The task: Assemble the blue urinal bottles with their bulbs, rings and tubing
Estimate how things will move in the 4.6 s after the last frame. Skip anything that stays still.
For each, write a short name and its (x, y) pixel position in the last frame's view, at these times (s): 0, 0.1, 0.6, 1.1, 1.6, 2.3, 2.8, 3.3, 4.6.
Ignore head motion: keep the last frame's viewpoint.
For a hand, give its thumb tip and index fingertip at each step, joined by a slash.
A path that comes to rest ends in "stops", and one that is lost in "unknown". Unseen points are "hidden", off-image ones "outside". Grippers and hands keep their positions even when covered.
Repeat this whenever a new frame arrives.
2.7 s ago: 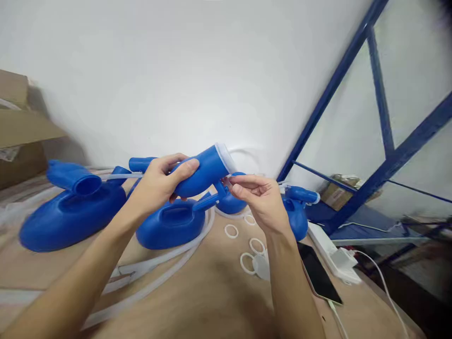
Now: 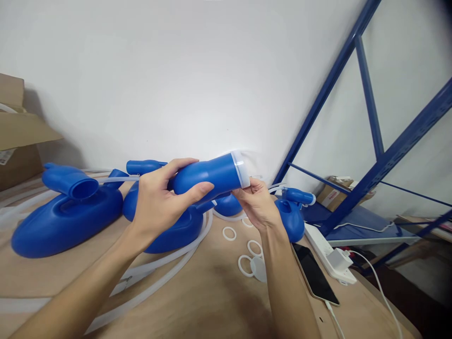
blue urinal receiver cup with white lid: (210, 177) (211, 179) (201, 171) (200, 169) (201, 168) (203, 171) (209, 179) (210, 199) (255, 229)
left hand: (210, 178)/(199, 166) (211, 180)/(200, 166) (193, 168)/(188, 159) (192, 170)/(187, 158) (195, 163)/(188, 156) (203, 168)/(191, 160) (207, 169)/(207, 178) (216, 191)/(211, 196) (146, 180)/(135, 181)
right hand: (231, 188)/(231, 184) (228, 191)/(229, 187) (227, 179)/(220, 176) (230, 181)/(227, 175) (223, 183)/(219, 168) (223, 183)/(218, 173) (223, 182)/(234, 156) (235, 182)/(223, 182) (251, 215)/(254, 208)

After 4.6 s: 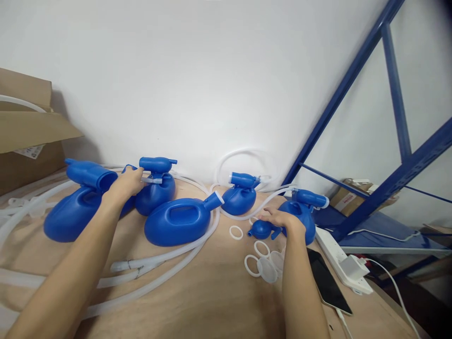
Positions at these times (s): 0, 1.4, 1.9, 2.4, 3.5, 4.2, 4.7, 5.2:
translucent corrugated tube with cap: (152, 179) (287, 129) (309, 161) (306, 180) (314, 140) (341, 145) (317, 111) (286, 66)
left hand: (157, 176)/(147, 177) (172, 167)/(170, 163) (208, 185)/(200, 163) (213, 184)/(214, 176) (176, 199)/(174, 183) (177, 193)/(173, 179) (178, 190)/(172, 178) (215, 250)/(238, 215)
right hand: (259, 215)/(262, 208) (356, 169)/(346, 166) unknown

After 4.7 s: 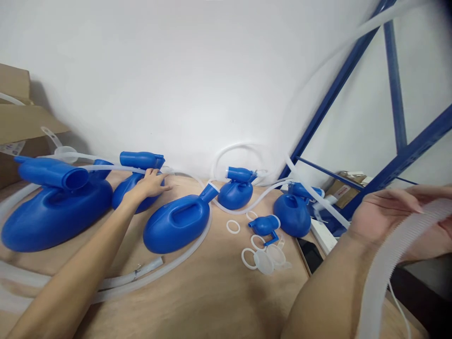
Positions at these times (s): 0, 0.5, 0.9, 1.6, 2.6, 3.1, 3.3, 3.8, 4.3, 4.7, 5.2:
translucent corrugated tube with cap: (315, 97) (285, 49) (238, 4) (245, 240) (254, 239) (252, 241) (244, 250) (243, 248) (242, 250) (240, 251) (237, 244)
left hand: (173, 186)/(167, 174) (211, 246)/(234, 210) (211, 194)/(212, 194) (158, 129)/(156, 150) (189, 218)/(198, 197) (187, 220)/(196, 203) (192, 219)/(196, 200) (196, 210)/(198, 201) (203, 201)/(206, 203) (204, 205)/(200, 208) (202, 203)/(199, 209)

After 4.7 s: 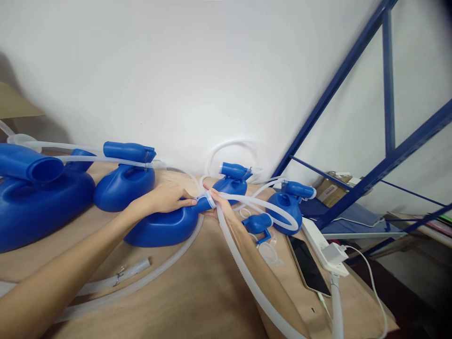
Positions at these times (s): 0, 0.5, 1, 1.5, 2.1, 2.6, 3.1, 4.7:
translucent corrugated tube with cap: (234, 250) (230, 243) (195, 244) (194, 245) (192, 244) (270, 222) (279, 264) (207, 231)
blue urinal bottle with handle: (162, 224) (161, 224) (159, 224) (158, 225) (158, 224) (184, 216) stops
left hand: (197, 201)/(193, 205) (195, 200)/(191, 206) (192, 200)/(191, 206) (191, 201)/(189, 208) (192, 201)/(194, 203) (249, 273)/(258, 247) (240, 233)/(260, 234) (223, 192)/(232, 177)
right hand: (207, 188)/(202, 183) (209, 191)/(219, 186) (192, 195)/(193, 189) (196, 195)/(192, 195) (211, 219)/(200, 194) (330, 203)/(313, 180) (263, 228)/(250, 222) (220, 189)/(214, 183)

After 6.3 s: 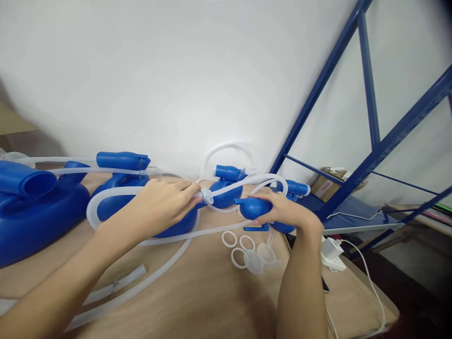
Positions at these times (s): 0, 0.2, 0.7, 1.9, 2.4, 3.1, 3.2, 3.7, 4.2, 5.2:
blue urinal receiver cup with white lid: (254, 209) (244, 204) (244, 200) (223, 198) (226, 196) (214, 197) (220, 189) (236, 181) (231, 182) (225, 181)
translucent corrugated tube with cap: (191, 234) (191, 234) (189, 235) (191, 238) (189, 253) (187, 259) (187, 260) (188, 283) (186, 285) (185, 277)
left hand: (198, 196)/(195, 194) (205, 197)/(205, 189) (201, 195)/(203, 186) (202, 183)/(197, 196) (195, 190)/(199, 183) (198, 179)/(187, 200) (199, 174)/(195, 186) (198, 170)/(205, 174) (194, 168)/(197, 190) (203, 176)/(196, 202)
right hand: (252, 222)/(246, 197) (238, 225)/(231, 181) (233, 222)/(231, 175) (210, 212)/(216, 179) (216, 210)/(219, 176) (205, 204)/(207, 180) (209, 201)/(211, 174) (223, 192)/(233, 158) (218, 193)/(227, 160) (215, 189)/(217, 165)

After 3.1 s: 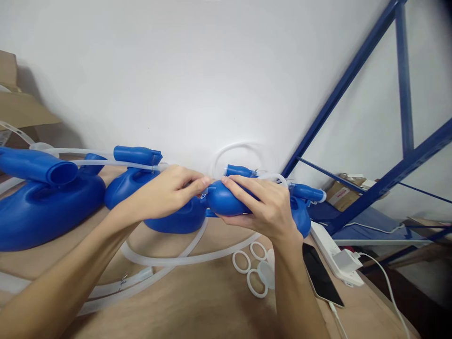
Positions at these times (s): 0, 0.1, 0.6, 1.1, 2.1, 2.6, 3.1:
blue urinal receiver cup with white lid: (228, 198) (234, 190) (250, 183) (244, 183) (239, 181) (240, 184) (184, 169)
translucent corrugated tube with cap: (198, 258) (198, 259) (199, 283) (197, 285) (196, 277) (197, 271) (201, 281)
left hand: (216, 179)/(202, 199) (217, 174)/(210, 185) (216, 169)/(220, 174) (212, 166)/(212, 190) (220, 176)/(212, 202) (204, 173)/(206, 161) (176, 167)/(165, 175)
right hand: (220, 204)/(223, 180) (224, 201)/(228, 174) (239, 193)/(252, 159) (233, 194)/(245, 161) (231, 190)/(235, 165) (236, 196)/(239, 166) (208, 200)/(213, 182)

